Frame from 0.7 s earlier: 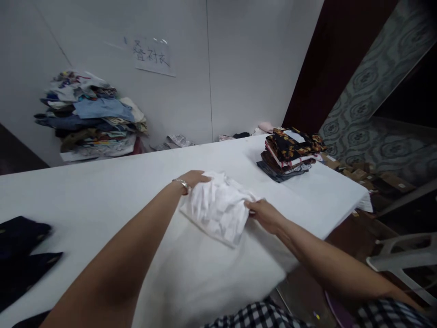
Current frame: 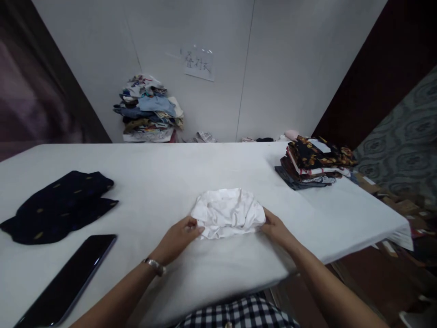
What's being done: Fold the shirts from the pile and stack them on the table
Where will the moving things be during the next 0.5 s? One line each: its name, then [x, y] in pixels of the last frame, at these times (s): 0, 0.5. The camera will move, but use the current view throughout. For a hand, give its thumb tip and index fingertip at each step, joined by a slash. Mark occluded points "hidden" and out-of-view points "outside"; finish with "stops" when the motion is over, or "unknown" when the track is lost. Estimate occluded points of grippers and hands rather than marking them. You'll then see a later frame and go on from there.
left hand: [202, 226]/[197, 230] [217, 226]/[213, 211]
right hand: [260, 224]/[253, 204] [247, 222]/[244, 209]

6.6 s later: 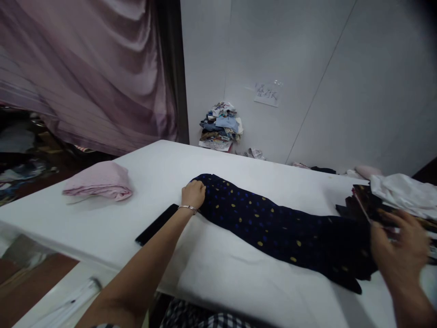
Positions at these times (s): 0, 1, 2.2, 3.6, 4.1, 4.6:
navy shirt with yellow and blue spots: [280, 230] [290, 232] [258, 145] [278, 197] [257, 210] [258, 216]
left hand: [204, 186]/[205, 189] [253, 209]/[254, 212] [267, 61]/[270, 64] [239, 204]/[239, 207] [231, 249]/[237, 235] [229, 240]/[229, 235]
right hand: [373, 221]/[380, 205] [326, 208]/[319, 200] [339, 111]/[328, 110] outside unknown

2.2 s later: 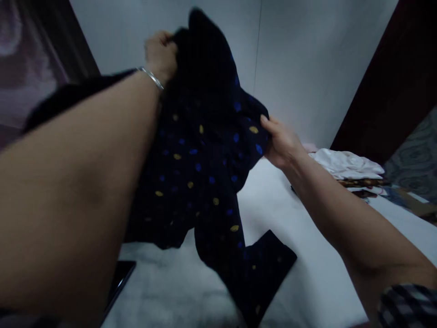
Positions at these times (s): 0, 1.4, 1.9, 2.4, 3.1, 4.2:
navy shirt with yellow and blue spots: [201, 159] [237, 208] [223, 227] [225, 234] [231, 230] [229, 234]
left hand: [182, 67]/[189, 71] [200, 231]/[204, 231] [203, 290]/[207, 267] [193, 286]/[194, 276] [184, 164]/[183, 166] [149, 312]/[162, 290]
right hand: [259, 115]/[251, 115] [404, 217]/[403, 213] unknown

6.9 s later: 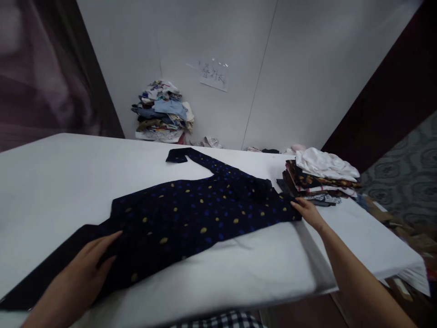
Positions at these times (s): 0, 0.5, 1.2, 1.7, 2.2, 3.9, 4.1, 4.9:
navy shirt with yellow and blue spots: [201, 211] [201, 219] [203, 220] [194, 220] [195, 213] [204, 209] [201, 207] [196, 215]
left hand: [113, 256]/[119, 236] [105, 243]/[107, 232] [144, 196]/[142, 188] [136, 181]/[132, 187] [143, 183]/[140, 182] [149, 187]/[157, 180] [137, 168]/[153, 165] [142, 227]/[133, 225]
right hand: [291, 203]/[291, 202] [290, 207]/[291, 208] [253, 173]/[250, 174] [227, 162]/[226, 162] [259, 165]/[258, 166] [275, 211]/[272, 207] [280, 209]/[279, 207] [277, 211]/[276, 209]

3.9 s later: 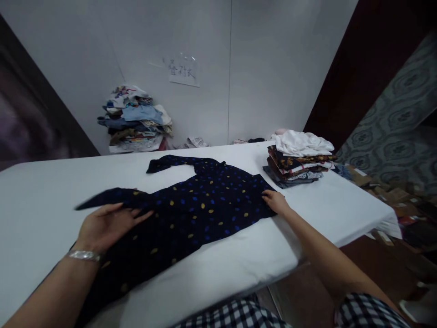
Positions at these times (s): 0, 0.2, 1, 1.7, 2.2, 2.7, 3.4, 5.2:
navy shirt with yellow and blue spots: [191, 211] [187, 210] [185, 219] [183, 221] [183, 219] [194, 222] [181, 222] [188, 233]
left hand: [124, 203]/[133, 194] [103, 187]/[123, 180] [128, 244]/[120, 244] [103, 277]/[110, 274] [111, 306]/[122, 278] [116, 299]/[128, 291] [125, 212]/[125, 210] [174, 219]/[178, 210]
right hand: [263, 197]/[260, 194] [267, 195]/[266, 193] [263, 197]/[263, 195] [268, 198]/[271, 195] [277, 196]/[280, 193] [283, 199]/[280, 192] [193, 164]/[193, 160] [254, 191]/[249, 193]

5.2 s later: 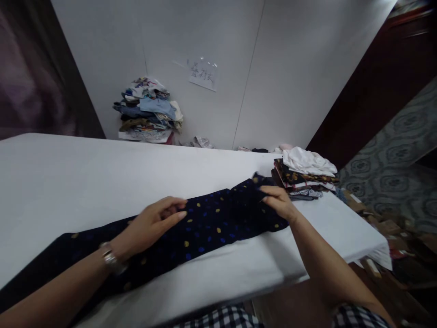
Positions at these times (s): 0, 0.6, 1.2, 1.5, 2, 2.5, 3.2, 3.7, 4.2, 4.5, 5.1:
navy shirt with yellow and blue spots: [195, 228] [204, 225] [193, 227] [196, 227] [206, 230] [207, 228] [187, 232] [199, 228] [201, 227] [205, 224] [231, 219]
left hand: [184, 212]/[186, 204] [224, 196]/[218, 197] unknown
right hand: [262, 198]/[256, 199] [249, 215]/[240, 196] [252, 188]/[252, 190] [253, 185]/[256, 188] [257, 185]/[258, 184] [260, 183]/[260, 183] [246, 184]/[246, 184] [228, 211]/[227, 201] [197, 243]/[193, 223] [163, 269]/[157, 244] [239, 212]/[235, 204]

